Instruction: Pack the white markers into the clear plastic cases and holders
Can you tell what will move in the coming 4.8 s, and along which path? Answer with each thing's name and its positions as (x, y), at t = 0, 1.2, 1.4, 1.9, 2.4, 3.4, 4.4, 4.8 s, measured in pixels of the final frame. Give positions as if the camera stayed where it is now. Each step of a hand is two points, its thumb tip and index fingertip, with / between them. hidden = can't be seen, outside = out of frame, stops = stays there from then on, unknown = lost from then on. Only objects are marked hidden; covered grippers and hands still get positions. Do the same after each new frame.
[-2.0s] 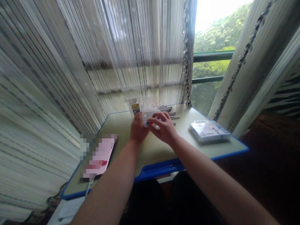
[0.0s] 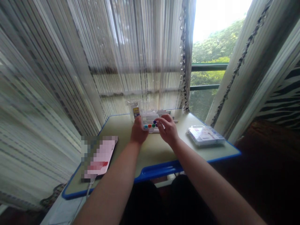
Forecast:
clear plastic marker case: (150, 121) (150, 121) (150, 121) (148, 121) (143, 118) (147, 120) stops
white marker with blue cap: (154, 121) (154, 122) (153, 121) (152, 121) (148, 119) (150, 121) hidden hidden
white marker with yellow cap: hidden hidden (154, 132) (154, 133) (158, 127) (159, 119) (160, 119) (153, 121)
left hand: (146, 124)/(144, 119) (147, 124)/(145, 119) (147, 124)/(144, 119) (146, 125)/(144, 119) (142, 123)/(138, 117) (142, 125)/(141, 119) stops
right hand: (158, 122)/(154, 121) (162, 119)/(157, 118) (161, 124)/(159, 120) (157, 134)/(156, 133) (161, 129)/(161, 131) (159, 122)/(159, 121) (157, 123)/(155, 119) (153, 124)/(151, 120)

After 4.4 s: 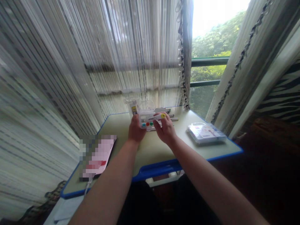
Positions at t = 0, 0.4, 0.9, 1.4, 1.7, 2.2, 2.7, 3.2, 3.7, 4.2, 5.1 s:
white marker with yellow cap: (157, 117) (151, 119) (151, 121) (150, 120) (150, 120) (151, 120) (151, 120) (150, 120) (148, 119) stops
white marker with red cap: (151, 129) (151, 129) (151, 129) (151, 129) (151, 129) (151, 129) (151, 129) (151, 129) (151, 129) (151, 133) (165, 119)
right hand: (155, 121)/(153, 118) (152, 122)/(149, 119) (150, 124)/(149, 121) (151, 123)/(148, 120) (152, 122)/(148, 120) (155, 120)/(150, 118) (157, 119)/(154, 119) (161, 121)/(152, 119) (161, 123)/(156, 119) (156, 132)/(153, 131) (161, 118)/(159, 115)

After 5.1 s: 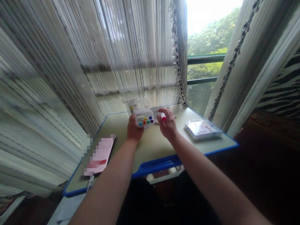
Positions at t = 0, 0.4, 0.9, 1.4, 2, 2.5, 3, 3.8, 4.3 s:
white marker with yellow cap: (145, 119) (148, 119) hidden hidden hidden hidden hidden (151, 121) (148, 120)
white marker with red cap: (163, 117) (165, 118) (153, 120) (149, 121) (149, 120) (148, 121) (148, 120) (146, 120) (143, 121)
right hand: (159, 116)/(157, 113) (161, 121)/(158, 115) (149, 122)/(150, 120) (148, 124)/(146, 121) (147, 123)/(148, 121) (147, 124)/(146, 121) (148, 123)/(146, 122) (153, 118)/(150, 116) (162, 124)/(160, 122)

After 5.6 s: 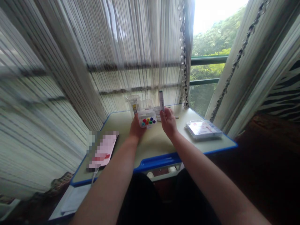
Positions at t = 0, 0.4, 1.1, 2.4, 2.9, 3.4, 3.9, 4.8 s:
white marker with red cap: (145, 120) (145, 120) (145, 120) hidden hidden hidden hidden (152, 122)
white marker with teal cap: (162, 104) (169, 105) (170, 108) (149, 121) (150, 121) (149, 124) (150, 124) (148, 122)
left hand: (146, 122)/(142, 115) (146, 123)/(144, 115) (146, 122)/(144, 115) (148, 121)/(145, 116) stops
right hand: (162, 112)/(161, 113) (162, 112)/(162, 113) (162, 113)/(167, 105) (149, 124)/(146, 118) (149, 124)/(147, 120) (147, 127)/(147, 122) (147, 127)/(145, 123) (149, 122)/(146, 120)

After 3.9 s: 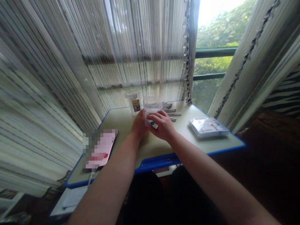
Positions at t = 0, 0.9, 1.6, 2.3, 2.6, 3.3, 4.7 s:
white marker with teal cap: (150, 121) (149, 119) (146, 118) stops
right hand: (148, 125)/(145, 120) (150, 119)/(146, 117) (150, 118)/(149, 117) (151, 116)/(150, 116) (154, 116)/(152, 115) (154, 115)/(152, 115) (158, 116)/(154, 116)

